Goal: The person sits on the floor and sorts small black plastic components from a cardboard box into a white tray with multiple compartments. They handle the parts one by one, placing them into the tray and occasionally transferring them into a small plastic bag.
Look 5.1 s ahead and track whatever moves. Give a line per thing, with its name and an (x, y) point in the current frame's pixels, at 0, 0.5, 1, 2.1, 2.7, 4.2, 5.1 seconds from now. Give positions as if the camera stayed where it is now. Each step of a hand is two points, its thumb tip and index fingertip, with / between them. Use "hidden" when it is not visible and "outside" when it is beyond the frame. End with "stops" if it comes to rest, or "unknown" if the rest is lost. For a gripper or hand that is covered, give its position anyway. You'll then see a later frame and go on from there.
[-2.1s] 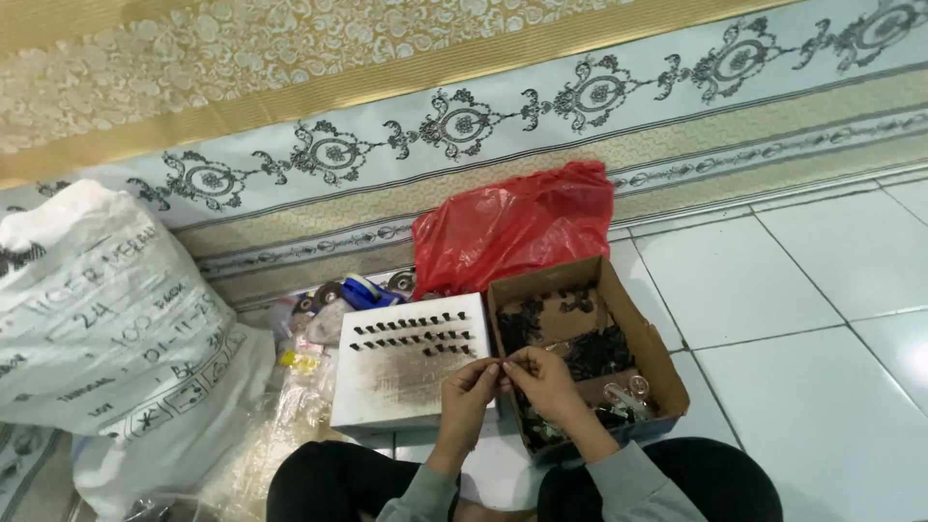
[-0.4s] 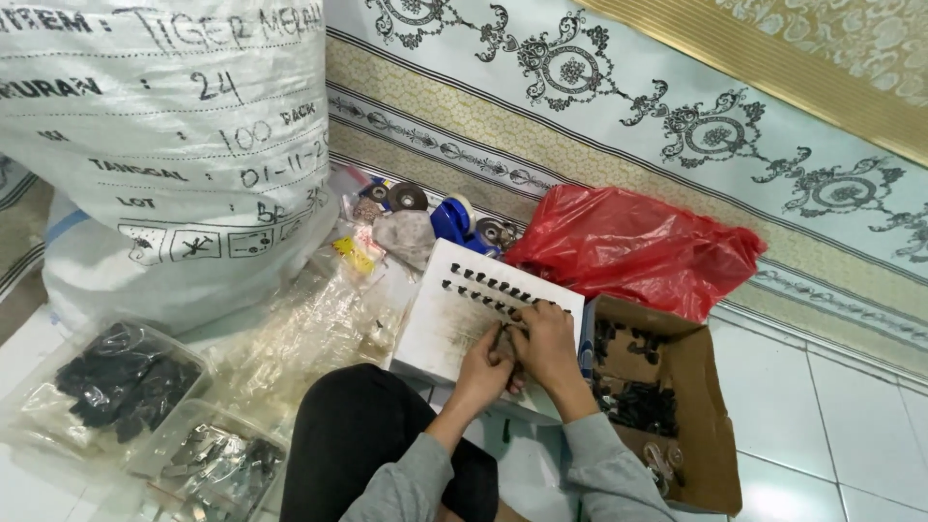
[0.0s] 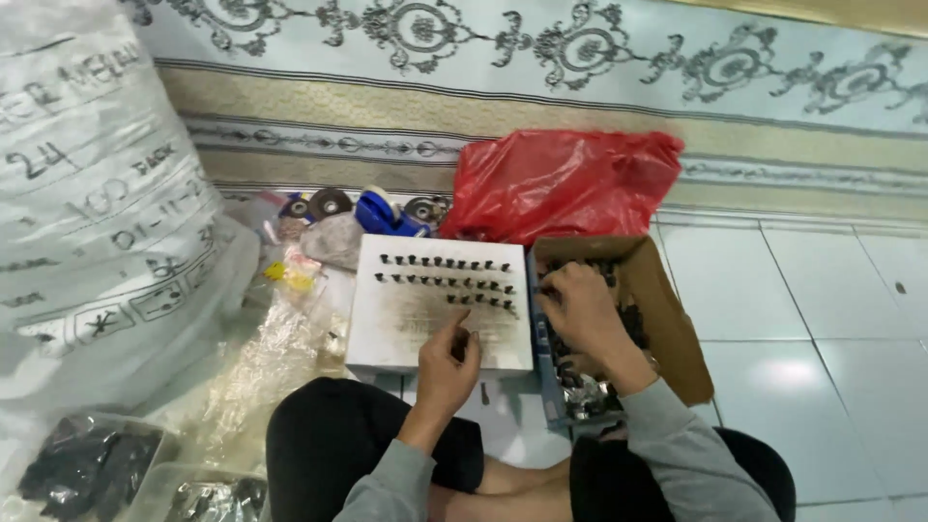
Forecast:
left hand: (474, 337)/(470, 313) (609, 357)/(603, 352) (600, 334)/(594, 337) (610, 321)/(591, 325) (595, 288)/(599, 275) (591, 333)/(590, 347) (536, 390)/(536, 383)
right hand: (541, 296)/(541, 288) (617, 355)/(614, 351) (630, 350)/(625, 358) (622, 325)/(614, 326) (617, 335)/(612, 345) (615, 359)/(609, 361) (549, 395)/(544, 397)

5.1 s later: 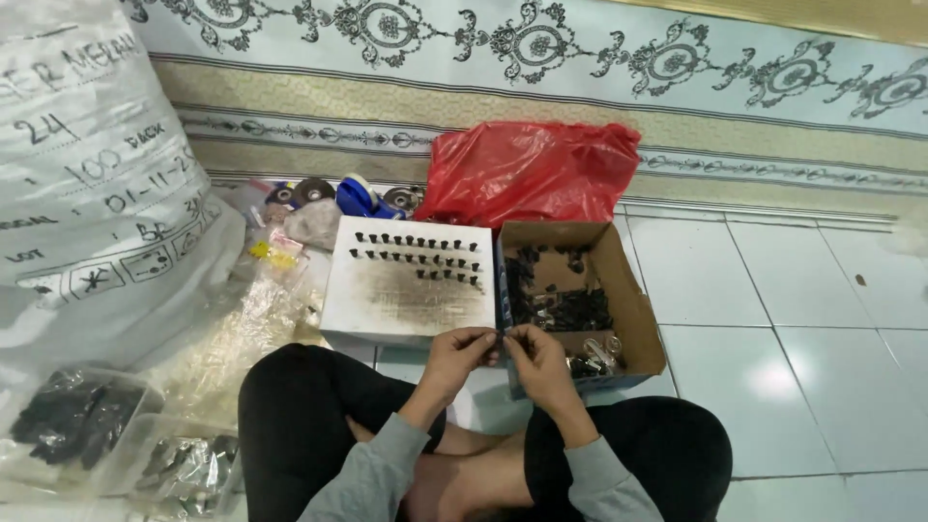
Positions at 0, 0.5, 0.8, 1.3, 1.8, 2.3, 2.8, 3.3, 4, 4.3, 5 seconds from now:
small black plastic component: (500, 335) (496, 346) (498, 344) (500, 338) (434, 282) (431, 282) stops
left hand: (497, 336)/(498, 333) (491, 344)/(495, 342) (495, 341)/(499, 341) (491, 334)/(496, 337) (418, 309)/(411, 292) (425, 306)/(409, 285) (429, 303)/(413, 282) (465, 309)/(467, 292) (560, 298)/(562, 302) (550, 297)/(546, 299) (560, 320)/(560, 325)
right hand: (507, 338)/(503, 341) (501, 349)/(501, 358) (504, 346)/(502, 353) (505, 341)/(500, 347) (439, 285)/(440, 278) (428, 283)/(428, 279) (429, 281)/(427, 274) (511, 281)/(511, 275) (569, 333)/(571, 340) (573, 328)/(569, 337) (589, 325)/(582, 328)

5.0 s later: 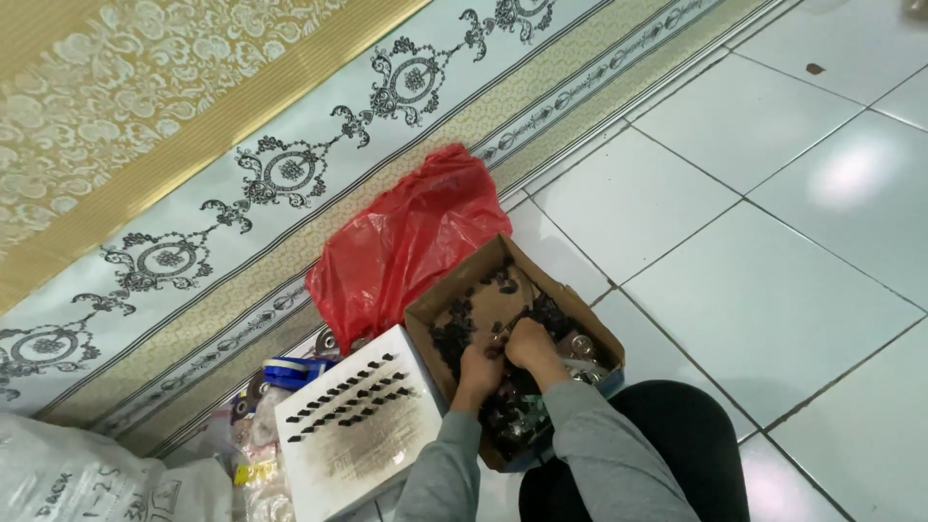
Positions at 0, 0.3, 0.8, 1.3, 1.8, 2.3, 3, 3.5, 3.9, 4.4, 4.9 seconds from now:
small black plastic component: hidden hidden hidden (459, 352) (454, 362) (448, 366) (446, 372) (424, 397) (336, 439) (329, 438) (326, 440)
left hand: (499, 355)/(505, 357) (505, 356)/(510, 353) (517, 371)/(513, 360) (450, 371)/(448, 357) (448, 375)/(444, 361) (440, 378)/(438, 363) (441, 383)/(441, 371) (420, 410)/(419, 397) (321, 461)/(323, 443) (311, 481)/(306, 457) (300, 484)/(299, 459)
right hand: (517, 348)/(516, 354) (519, 351)/(519, 354) (521, 352)/(521, 362) (461, 348)/(463, 350) (455, 363)/(453, 352) (449, 373)/(450, 363) (442, 382)/(442, 376) (417, 406)/(420, 399) (331, 446)/(332, 444) (336, 435)/(334, 431) (343, 434)/(336, 433)

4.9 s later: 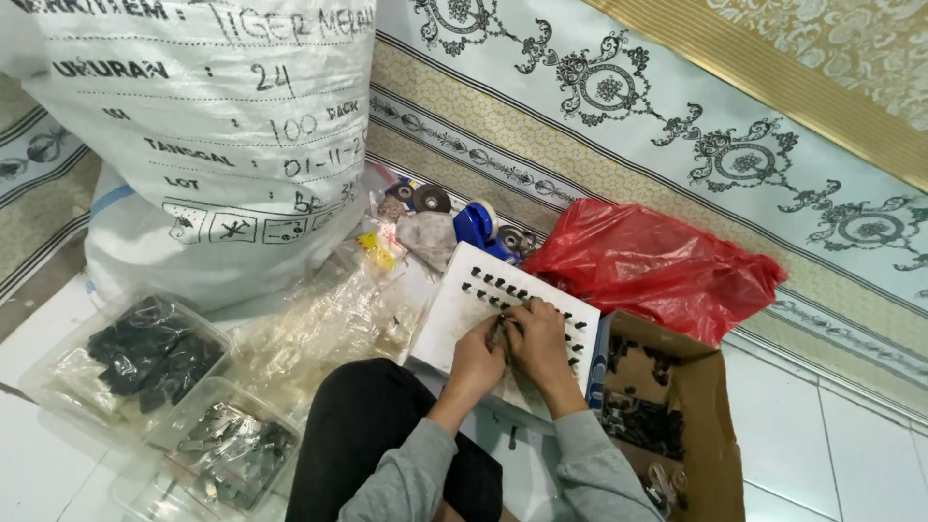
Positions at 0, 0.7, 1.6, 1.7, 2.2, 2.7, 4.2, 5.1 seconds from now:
left hand: (501, 339)/(497, 313) (502, 342)/(496, 316) (505, 340)/(494, 313) (513, 331)/(506, 305) (630, 427)/(638, 411) (658, 426)/(659, 424) (650, 437)/(648, 436) (573, 443)/(573, 432)
right hand: (508, 325)/(505, 319) (508, 325)/(507, 320) (517, 324)/(518, 314) (531, 332)/(531, 317) (665, 430)/(669, 439) (662, 439)/(652, 436) (658, 439)/(648, 440) (590, 442)/(584, 441)

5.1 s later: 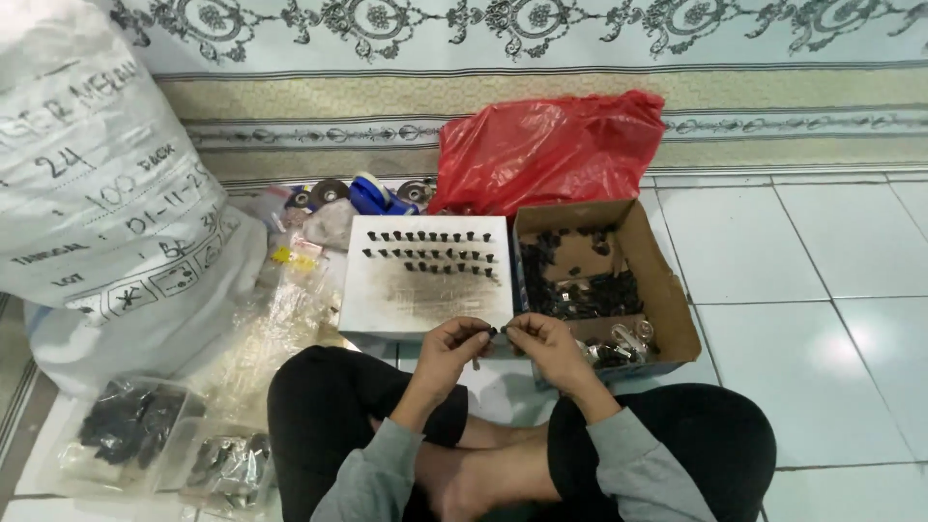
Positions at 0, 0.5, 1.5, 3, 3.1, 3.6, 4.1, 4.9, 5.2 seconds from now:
small black plastic component: (496, 331) (495, 347) (425, 275) (416, 271) (416, 272) (415, 274) (406, 274) stops
left hand: (488, 336)/(489, 328) (489, 350)/(492, 342) (395, 303)/(389, 286) (421, 300)/(407, 282) (420, 301)/(407, 281) (419, 301)/(406, 283) (408, 304)/(395, 281) (607, 326)/(601, 316) (624, 295)/(613, 294)
right hand: (507, 329)/(505, 331) (497, 349)/(496, 349) (422, 280)/(419, 274) (415, 275)/(409, 274) (415, 276)/(409, 274) (416, 278)/(407, 269) (534, 274)/(533, 266) (655, 331)/(657, 332) (668, 327)/(661, 334)

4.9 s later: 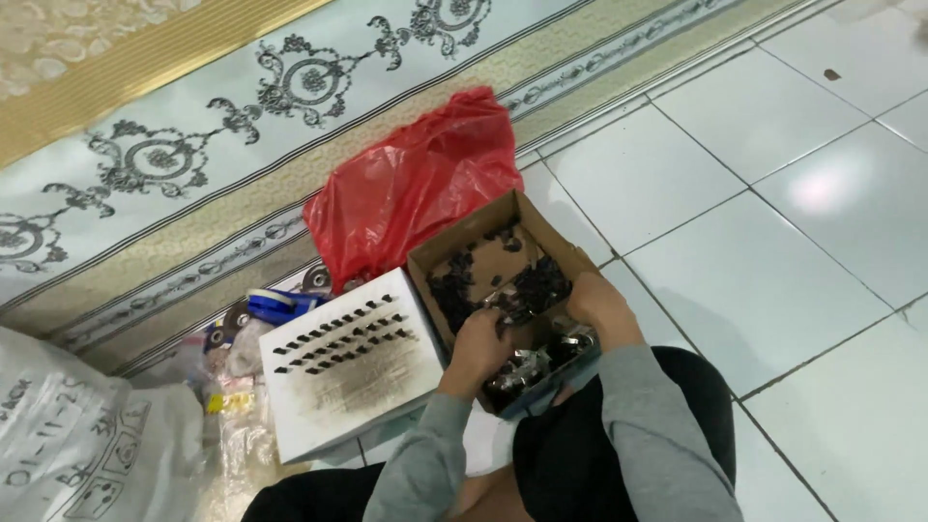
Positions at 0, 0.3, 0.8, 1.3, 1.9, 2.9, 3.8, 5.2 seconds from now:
small black plastic component: hidden hidden hidden hidden hidden (488, 314) (345, 435) (300, 393)
left hand: (508, 331)/(504, 321) (521, 288)/(516, 289) (527, 279)/(528, 286) (538, 291)/(536, 287) (538, 296)/(538, 293) (412, 364)/(425, 358) (341, 442)/(344, 427) (321, 420)/(309, 401)
right hand: (570, 304)/(578, 301) (573, 299)/(574, 306) (556, 299)/(555, 309) (549, 286)/(553, 292) (547, 292)/(546, 299) (491, 314)/(498, 326) (348, 434)/(351, 434) (305, 394)/(304, 389)

